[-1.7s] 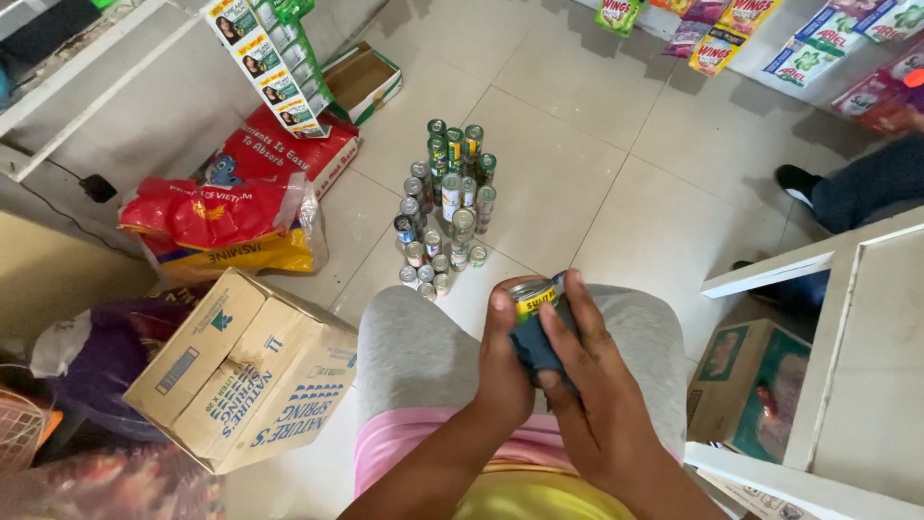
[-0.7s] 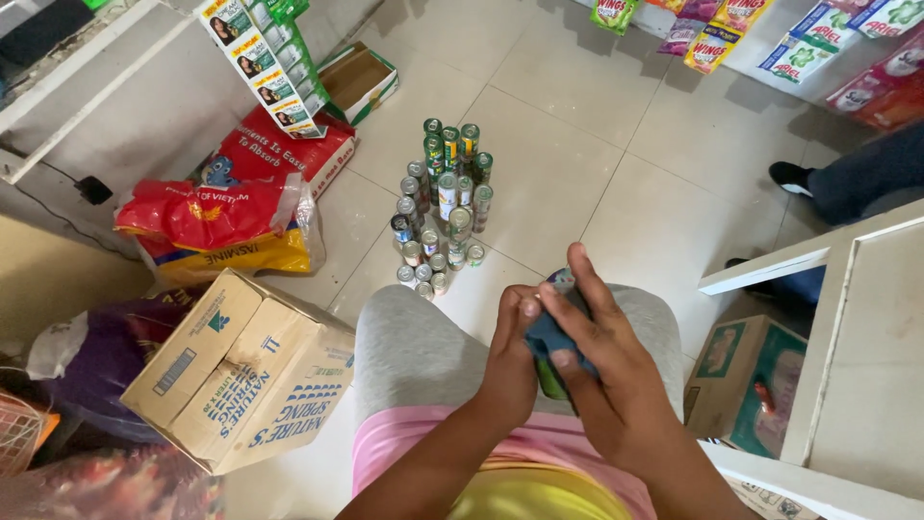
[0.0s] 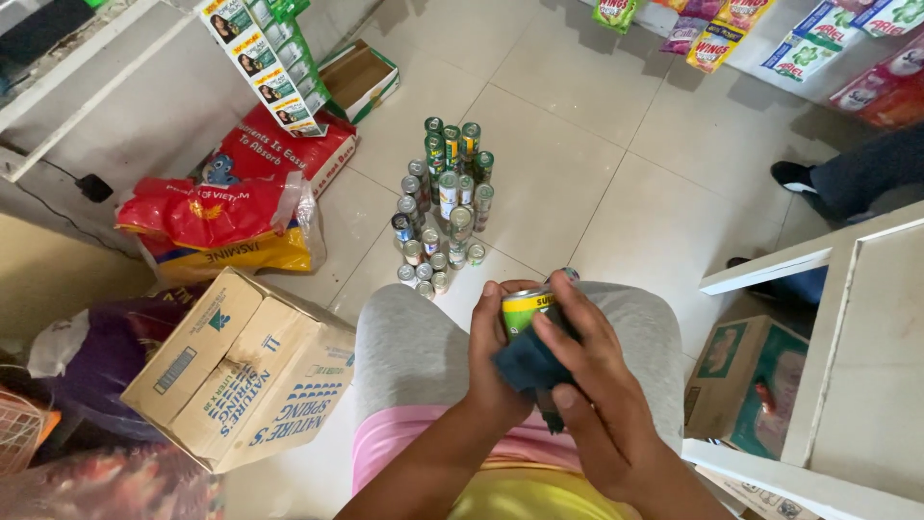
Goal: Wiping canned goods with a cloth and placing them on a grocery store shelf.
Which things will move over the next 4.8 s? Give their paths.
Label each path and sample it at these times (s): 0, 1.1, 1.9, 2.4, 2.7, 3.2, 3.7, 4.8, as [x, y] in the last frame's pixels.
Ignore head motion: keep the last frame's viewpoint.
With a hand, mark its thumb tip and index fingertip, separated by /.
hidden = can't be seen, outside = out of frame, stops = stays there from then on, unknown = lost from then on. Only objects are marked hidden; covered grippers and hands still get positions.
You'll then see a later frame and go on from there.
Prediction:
green and yellow Fresca tuna can: [534, 337] [573, 358] [545, 333] [575, 370] [546, 343] [561, 358] [579, 374] [549, 343]
dark blue cloth: [534, 364] [588, 342] [550, 363] [603, 333] [560, 376] [579, 349] [604, 324] [552, 381]
left hand: [485, 287]/[535, 290] [544, 306]/[581, 303] [499, 286]/[550, 288] [558, 324]/[569, 321] [501, 287]/[548, 295] [521, 300]/[559, 313] [553, 309]/[591, 309] [507, 288]/[546, 297]
right hand: [561, 386]/[541, 320] [569, 345]/[584, 313] [531, 385]/[543, 360] [589, 338]/[607, 321] [542, 389]/[558, 368] [563, 358]/[580, 340] [588, 328]/[610, 312] [533, 400]/[547, 377]

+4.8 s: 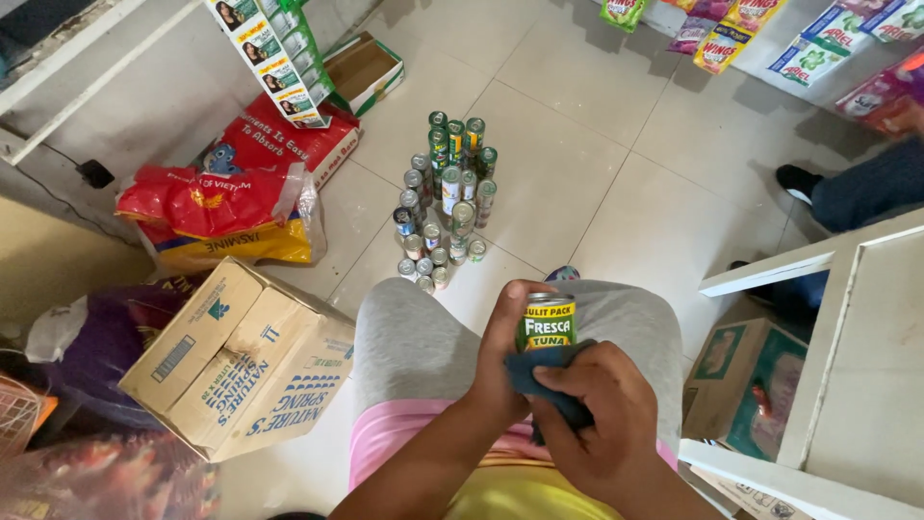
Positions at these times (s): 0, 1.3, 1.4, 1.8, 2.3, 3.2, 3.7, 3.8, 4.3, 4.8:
green and yellow Fresca tuna can: [549, 341] [565, 350] [544, 333] [566, 348] [546, 341] [555, 344] [575, 362] [579, 367] [538, 325] [539, 332]
dark blue cloth: [552, 378] [595, 350] [577, 370] [595, 354] [569, 362] [562, 355] [599, 357] [602, 351] [544, 348] [550, 357]
left hand: [509, 285]/[547, 295] [526, 295]/[572, 303] [502, 281]/[557, 289] [531, 293]/[570, 290] [502, 281]/[546, 293] [508, 290]/[547, 293] [535, 301]/[590, 307] [542, 314]/[590, 313] [491, 277]/[537, 280] [497, 289]/[537, 288]
right hand: [532, 397]/[547, 375] [580, 350]/[603, 335] [562, 378]/[582, 359] [580, 355]/[597, 339] [550, 371]/[560, 329] [547, 364]/[565, 341] [583, 363]/[639, 322] [588, 350]/[644, 322] [542, 365]/[570, 280] [546, 362]/[565, 304]

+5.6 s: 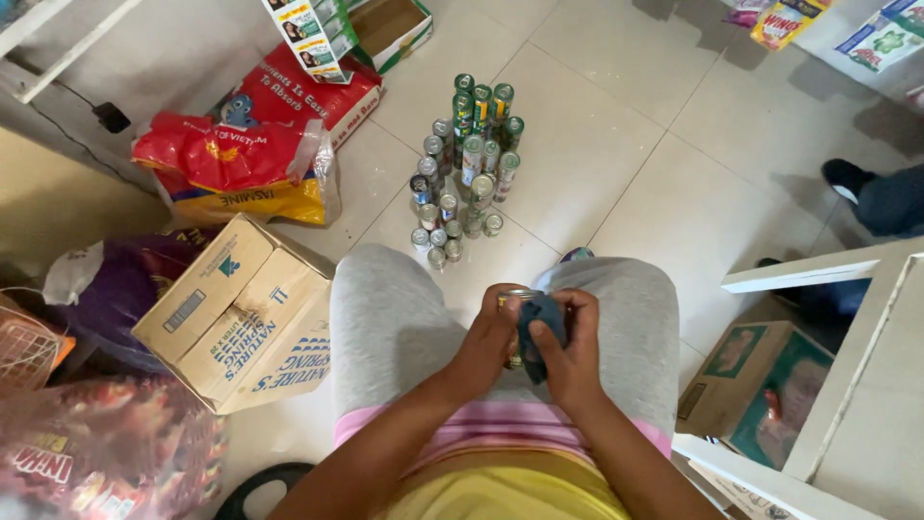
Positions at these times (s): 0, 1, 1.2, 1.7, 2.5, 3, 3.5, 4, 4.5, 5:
green and yellow Fresca tuna can: [520, 328] [489, 185] [486, 203] [501, 196] [485, 209] [504, 222] [507, 219] [514, 220] [485, 204] [482, 201]
dark blue cloth: [541, 328] [505, 187] [503, 194] [516, 202] [499, 209] [512, 195] [517, 191] [525, 191] [499, 206] [493, 206]
left hand: [511, 299]/[526, 298] [463, 158]/[488, 159] [459, 180]/[487, 179] [477, 175]/[502, 172] [462, 187]/[487, 189] [477, 196]/[499, 197] [484, 189]/[500, 192] [490, 193]/[514, 201] [458, 183]/[487, 188] [454, 179]/[483, 186]
right hand: [535, 324]/[556, 299] [498, 182]/[508, 170] [492, 190]/[503, 176] [508, 199]/[519, 182] [489, 210]/[499, 194] [504, 193]/[514, 184] [511, 188]/[520, 176] [517, 189]/[527, 179] [488, 208]/[497, 192] [483, 209]/[493, 192]

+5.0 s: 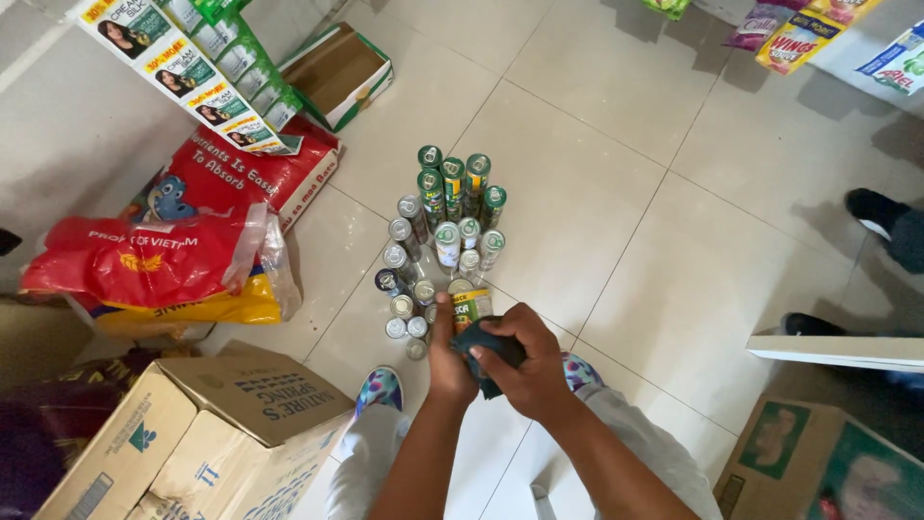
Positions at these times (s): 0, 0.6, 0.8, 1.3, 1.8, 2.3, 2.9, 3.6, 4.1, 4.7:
green and yellow Fresca tuna can: [475, 324] [492, 335] [464, 319] [494, 336] [499, 333] [476, 324] [493, 328] [494, 329] [524, 361] [533, 386]
dark blue cloth: [489, 351] [510, 333] [484, 352] [512, 336] [520, 334] [498, 355] [513, 335] [513, 345] [548, 360] [560, 407]
left hand: [438, 299]/[475, 301] [461, 304]/[483, 307] [427, 298]/[463, 299] [463, 307]/[480, 302] [468, 305]/[489, 307] [435, 301]/[473, 302] [462, 302]/[489, 300] [458, 303]/[489, 303] [493, 337]/[518, 321] [502, 370]/[536, 352]
right hand: [477, 352]/[489, 333] [498, 329]/[509, 314] [472, 353]/[483, 334] [500, 333]/[516, 319] [505, 329]/[518, 315] [485, 352]/[496, 337] [502, 329]/[513, 321] [502, 337]/[513, 326] [541, 349]/[550, 338] [550, 393]/[559, 382]

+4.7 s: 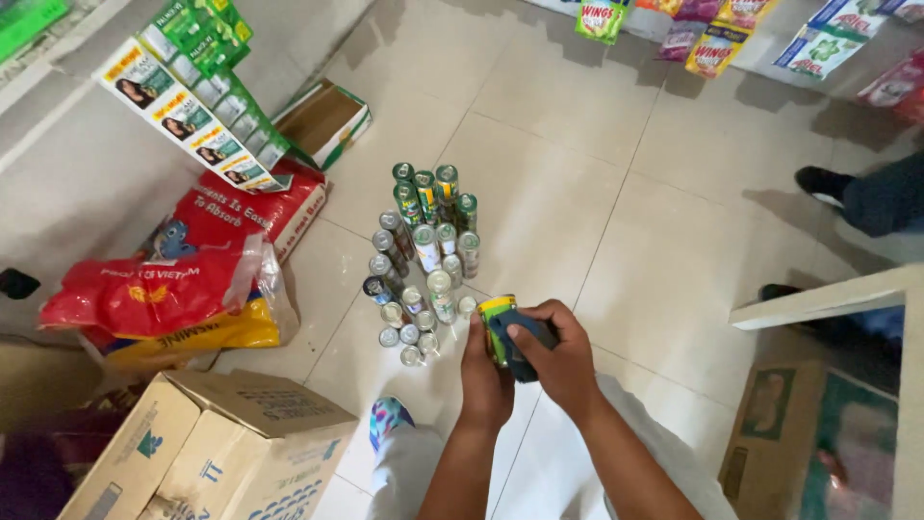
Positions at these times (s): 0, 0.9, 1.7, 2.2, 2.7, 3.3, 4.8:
green and yellow Fresca tuna can: [501, 331] [491, 305] [505, 313] [487, 312] [496, 319] [494, 317] [512, 327]
dark blue cloth: [524, 341] [518, 313] [520, 309] [501, 328] [511, 325] [510, 322] [526, 308]
left hand: [472, 318]/[502, 302] [460, 290]/[495, 283] [478, 291]/[508, 295] [455, 294]/[483, 297] [466, 296]/[487, 297] [462, 299]/[497, 302] [478, 299]/[502, 300]
right hand: [513, 329]/[521, 320] [507, 306]/[513, 297] [512, 300]/[520, 288] [494, 319]/[507, 309] [503, 313]/[512, 303] [499, 312]/[510, 301] [521, 303]/[522, 289]

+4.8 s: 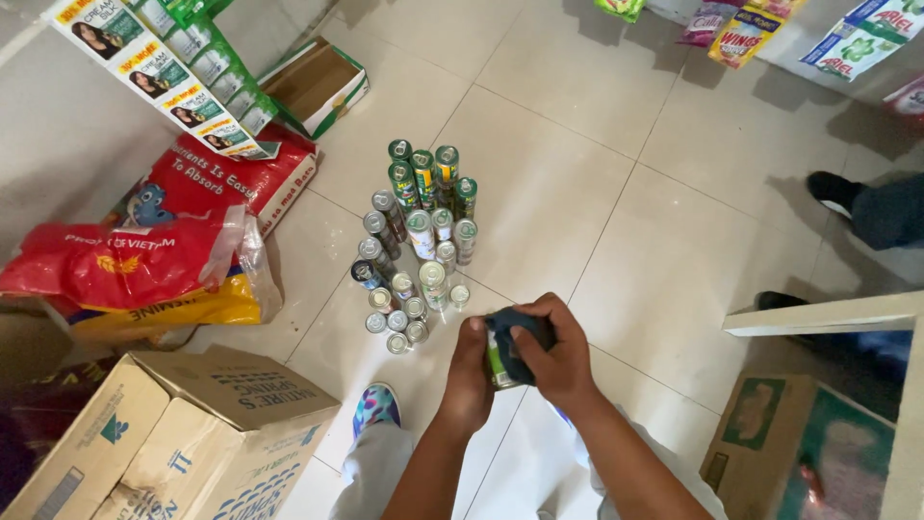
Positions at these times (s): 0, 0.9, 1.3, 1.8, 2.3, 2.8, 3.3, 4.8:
green and yellow Fresca tuna can: [505, 354] [486, 352] [496, 342] [474, 335] [515, 353] [484, 334] [494, 347] [509, 353]
dark blue cloth: [521, 338] [502, 349] [509, 347] [493, 357] [528, 326] [497, 357] [511, 348] [523, 329]
left hand: [470, 322]/[496, 323] [451, 319]/[488, 320] [463, 322]/[498, 317] [439, 318]/[474, 314] [500, 327]/[515, 326] [450, 317]/[483, 316] [459, 319]/[492, 322] [483, 321]/[509, 320]
right hand: [517, 332]/[518, 317] [497, 345]/[502, 327] [502, 338]/[506, 322] [486, 353]/[490, 334] [523, 319]/[528, 304] [489, 350]/[492, 333] [504, 338]/[511, 329] [521, 321]/[527, 308]

